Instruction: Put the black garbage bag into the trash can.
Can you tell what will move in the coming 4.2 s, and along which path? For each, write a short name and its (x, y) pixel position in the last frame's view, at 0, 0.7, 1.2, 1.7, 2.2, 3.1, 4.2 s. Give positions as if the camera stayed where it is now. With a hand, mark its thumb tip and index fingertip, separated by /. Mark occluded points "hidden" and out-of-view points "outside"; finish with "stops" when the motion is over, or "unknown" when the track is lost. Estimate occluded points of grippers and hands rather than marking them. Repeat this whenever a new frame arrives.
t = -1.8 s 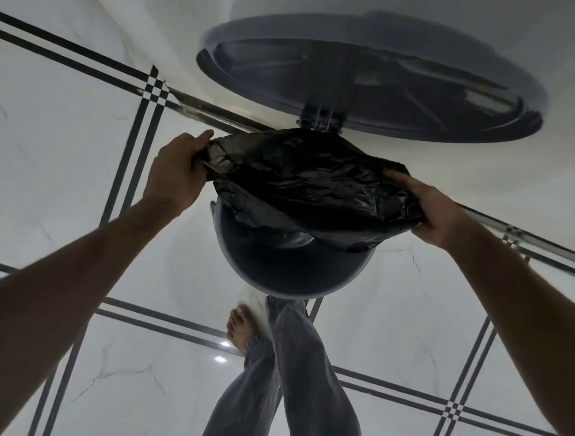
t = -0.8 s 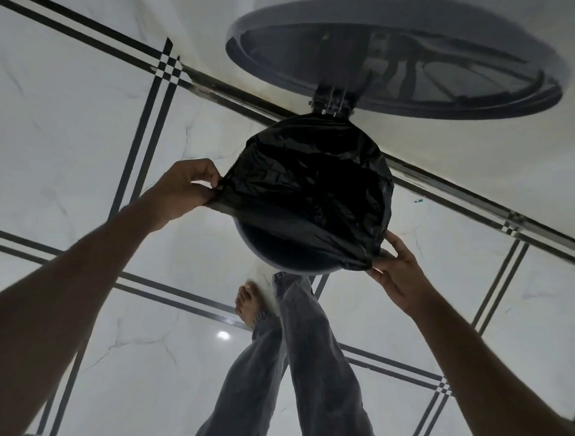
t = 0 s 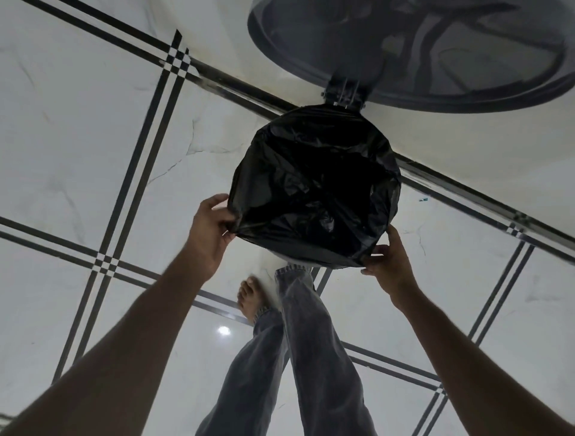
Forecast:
left hand: (234, 218)/(234, 200) (241, 238)/(241, 234) (215, 200)/(213, 178) (307, 174)/(300, 175) (313, 193)/(308, 195) (278, 180)/(283, 142) (281, 100)/(275, 111)
right hand: (360, 259)/(375, 223) (358, 250)/(361, 240) (410, 217)/(402, 221) (379, 213)/(378, 186) (378, 211)/(379, 167) (391, 206)/(395, 173) (389, 137)/(377, 146)

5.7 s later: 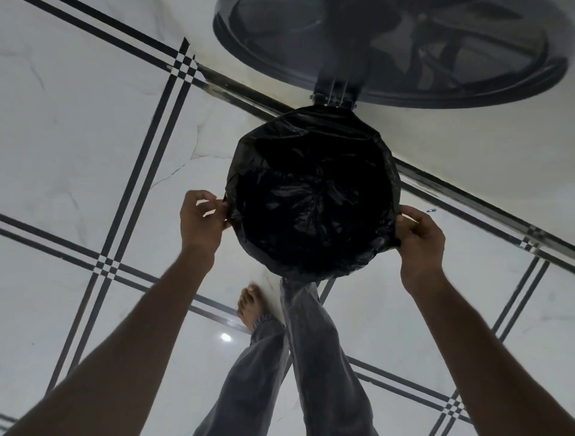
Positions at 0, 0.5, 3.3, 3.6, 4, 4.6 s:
left hand: (224, 208)/(219, 201) (235, 232)/(237, 210) (325, 208)/(304, 197) (298, 199)/(303, 175) (219, 197)/(243, 198) (232, 217)/(245, 219)
right hand: (397, 222)/(396, 212) (379, 249)/(376, 235) (385, 216)/(379, 182) (391, 209)/(404, 193) (399, 233)/(385, 228) (391, 234)/(378, 233)

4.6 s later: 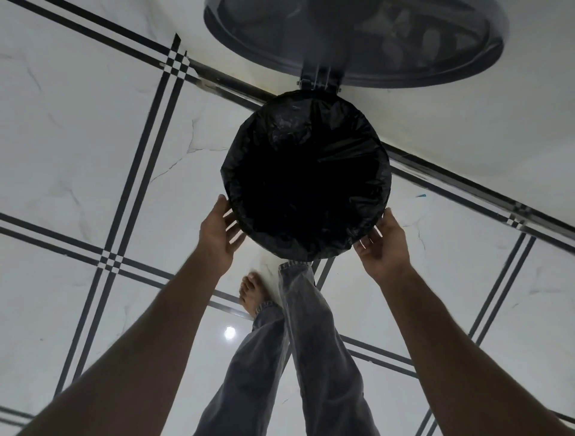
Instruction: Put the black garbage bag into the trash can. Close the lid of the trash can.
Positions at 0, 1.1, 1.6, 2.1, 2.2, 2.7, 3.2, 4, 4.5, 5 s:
gray trash can lid: (354, 34) (354, 34) (354, 34) (354, 34) (354, 34) (354, 34) (354, 34) (329, 67) (315, 148) (305, 168)
left hand: (230, 200)/(242, 202) (206, 183)/(235, 189) (204, 168)/(245, 173) (202, 170)/(244, 177) (205, 172)/(243, 181) (207, 182)/(213, 182) (230, 36)/outside (262, 13)/(250, 40) (254, 188)/(229, 148) (277, 227)/(256, 195)
right hand: (379, 209)/(367, 210) (387, 206)/(378, 203) (399, 204)/(381, 196) (391, 198)/(381, 192) (389, 195)/(378, 189) (400, 200)/(400, 186) (488, 21)/outside (411, 83)/(411, 51) (371, 192)/(377, 161) (327, 244)/(340, 208)

